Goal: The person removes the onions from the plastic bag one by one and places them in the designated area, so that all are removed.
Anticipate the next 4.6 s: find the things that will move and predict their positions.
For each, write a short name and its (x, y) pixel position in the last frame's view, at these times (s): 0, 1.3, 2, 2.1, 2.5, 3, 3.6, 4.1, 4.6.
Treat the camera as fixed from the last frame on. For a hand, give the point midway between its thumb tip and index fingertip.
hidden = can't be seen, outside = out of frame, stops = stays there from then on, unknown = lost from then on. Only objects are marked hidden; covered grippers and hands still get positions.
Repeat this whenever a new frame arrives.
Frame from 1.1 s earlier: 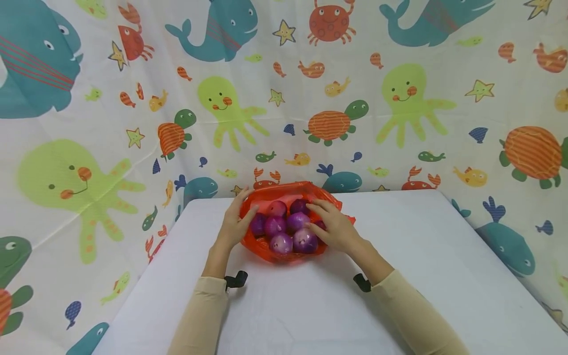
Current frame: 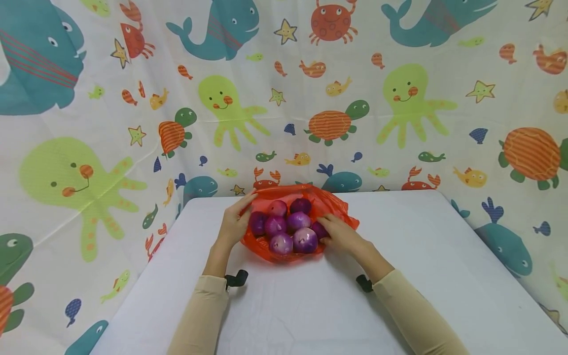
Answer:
purple onion: (319, 230) (327, 205) (362, 191) (365, 192) (379, 194) (395, 196) (410, 199) (418, 202) (430, 208)
right hand: (313, 231) (318, 207) (352, 192) (355, 192) (369, 192) (386, 192) (402, 195) (413, 199) (426, 205)

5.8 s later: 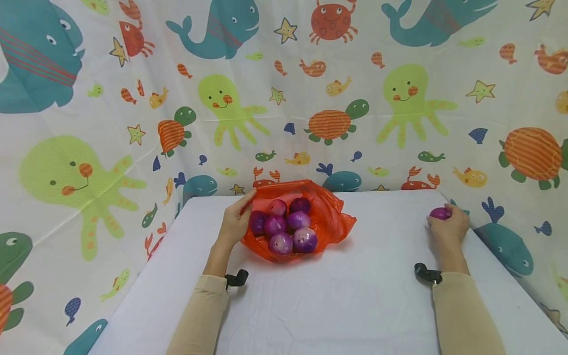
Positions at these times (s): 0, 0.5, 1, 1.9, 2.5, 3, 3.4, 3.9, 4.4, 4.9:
purple and white onion: (304, 240) (304, 240) (304, 240) (304, 240) (304, 240) (305, 241) (306, 240) (314, 217) (336, 200) (366, 189)
right hand: (437, 210) (406, 184) (350, 186) (304, 220) (297, 241) (296, 245) (297, 244) (306, 217) (328, 199) (358, 187)

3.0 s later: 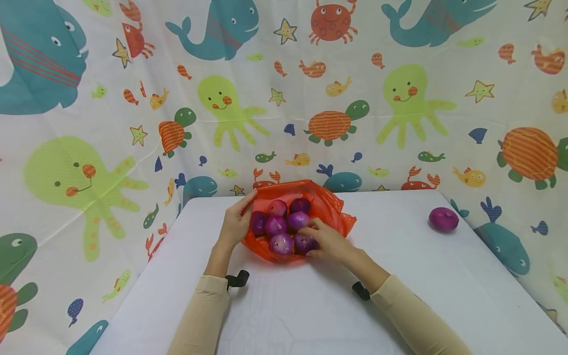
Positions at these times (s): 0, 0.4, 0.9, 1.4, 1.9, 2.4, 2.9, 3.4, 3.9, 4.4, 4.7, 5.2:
purple and white onion: (305, 242) (307, 241) (315, 217) (336, 200) (366, 190) (384, 192) (400, 195) (409, 201) (415, 209) (415, 214) stops
right hand: (296, 246) (298, 244) (306, 218) (328, 200) (358, 187) (376, 189) (394, 193) (402, 199) (409, 208) (409, 213) stops

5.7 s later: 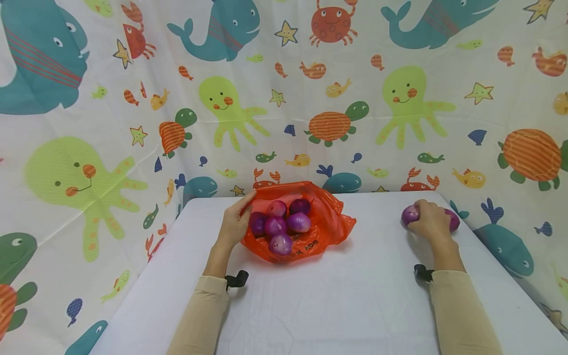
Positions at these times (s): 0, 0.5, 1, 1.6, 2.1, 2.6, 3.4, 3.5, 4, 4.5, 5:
right hand: (409, 217) (406, 211) (386, 193) (350, 192) (325, 199) (308, 207) (295, 216) (295, 216) (292, 218) (292, 224) (291, 227)

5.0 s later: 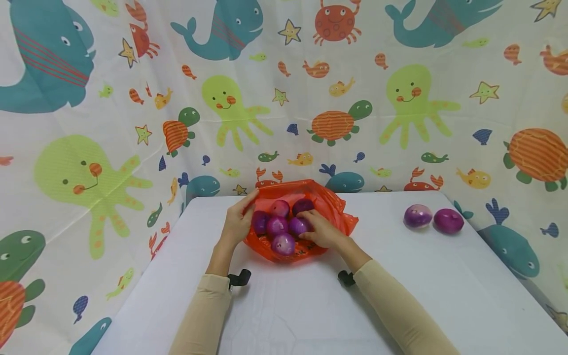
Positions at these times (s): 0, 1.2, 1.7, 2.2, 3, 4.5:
light purple onion: (300, 226) (307, 210) (318, 200) (329, 193) (352, 189) (372, 191)
right hand: (293, 226) (297, 211) (307, 202) (321, 194) (344, 189) (366, 191)

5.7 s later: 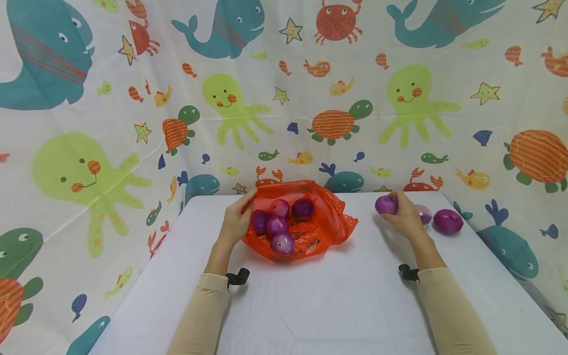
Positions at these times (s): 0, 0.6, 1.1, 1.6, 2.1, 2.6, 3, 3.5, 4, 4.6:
light purple onion: (387, 205) (389, 213) (391, 217) stops
right hand: (382, 206) (384, 214) (388, 216) (389, 217) (388, 218) (380, 203) (359, 190) (335, 197) (312, 209) (291, 227)

